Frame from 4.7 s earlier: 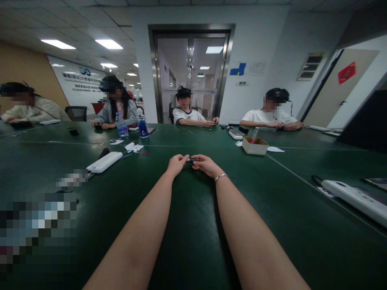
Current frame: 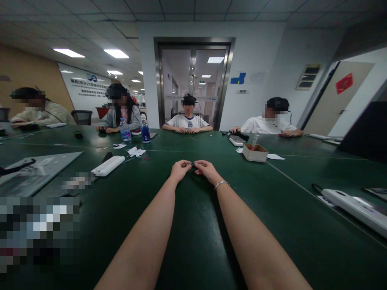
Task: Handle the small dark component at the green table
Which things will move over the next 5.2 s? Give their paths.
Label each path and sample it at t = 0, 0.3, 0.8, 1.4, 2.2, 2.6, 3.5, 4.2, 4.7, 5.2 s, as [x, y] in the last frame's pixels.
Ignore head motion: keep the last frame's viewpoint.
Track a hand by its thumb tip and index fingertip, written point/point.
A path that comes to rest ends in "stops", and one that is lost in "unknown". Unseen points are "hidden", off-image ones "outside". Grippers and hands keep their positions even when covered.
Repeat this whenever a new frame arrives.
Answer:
left hand: [191, 166]/[191, 164] [191, 165]/[191, 163] [191, 164]/[191, 165] [192, 164]/[191, 168] [192, 163]/[190, 169] [191, 160]/[190, 172] [183, 157]/[186, 169] [191, 164]/[192, 162] stops

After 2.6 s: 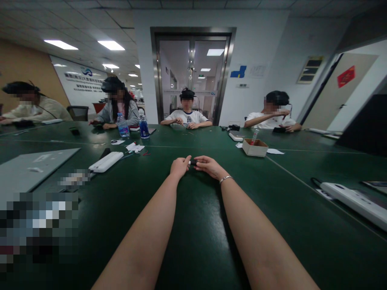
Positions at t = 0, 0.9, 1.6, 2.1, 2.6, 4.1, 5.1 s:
left hand: [191, 156]/[189, 167] [182, 152]/[185, 165] [191, 159]/[191, 157] [189, 156]/[190, 161] [190, 157]/[192, 160] [193, 159]/[193, 159] [191, 155]/[190, 164]
right hand: [196, 165]/[195, 159] [191, 160]/[191, 155] [197, 157]/[197, 160] [196, 163]/[195, 158] [197, 162]/[196, 157] [198, 160]/[197, 157] [197, 163]/[196, 158]

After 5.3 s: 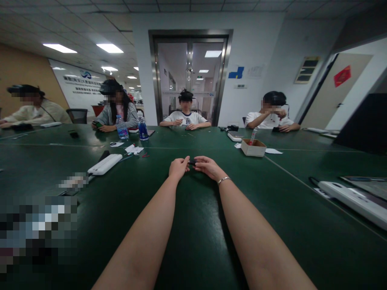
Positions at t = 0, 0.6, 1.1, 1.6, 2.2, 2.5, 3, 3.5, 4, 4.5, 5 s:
left hand: [189, 156]/[189, 166] [188, 156]/[188, 166] [190, 160]/[191, 159] [190, 157]/[188, 169] [191, 158]/[189, 167] [190, 160]/[190, 160] [190, 158]/[188, 167] [187, 158]/[188, 168] [188, 157]/[188, 167] [191, 161]/[190, 158] [191, 158]/[189, 159]

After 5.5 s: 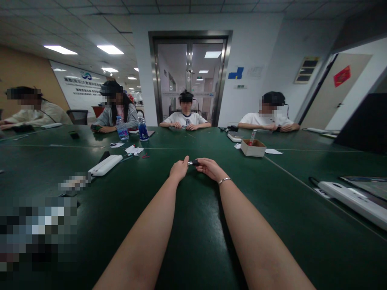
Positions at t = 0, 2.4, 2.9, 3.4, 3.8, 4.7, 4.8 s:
left hand: [188, 157]/[188, 170] [208, 155]/[212, 155] [190, 160]/[192, 162] [188, 160]/[190, 160] stops

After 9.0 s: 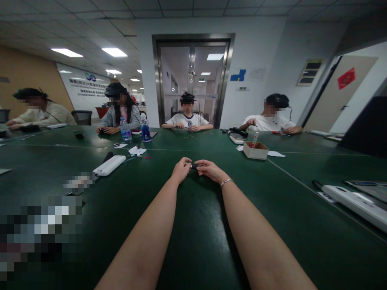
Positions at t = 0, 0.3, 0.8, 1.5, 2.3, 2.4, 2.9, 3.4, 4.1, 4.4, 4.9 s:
left hand: [190, 162]/[191, 163] [192, 164]/[193, 164] [191, 163]/[193, 163] [188, 162]/[192, 162] [190, 164]/[192, 163] [191, 162]/[193, 163] [192, 163]/[193, 163] [192, 164]/[193, 164] [193, 163]/[193, 166] [193, 162]/[192, 170] [193, 163]/[192, 171]

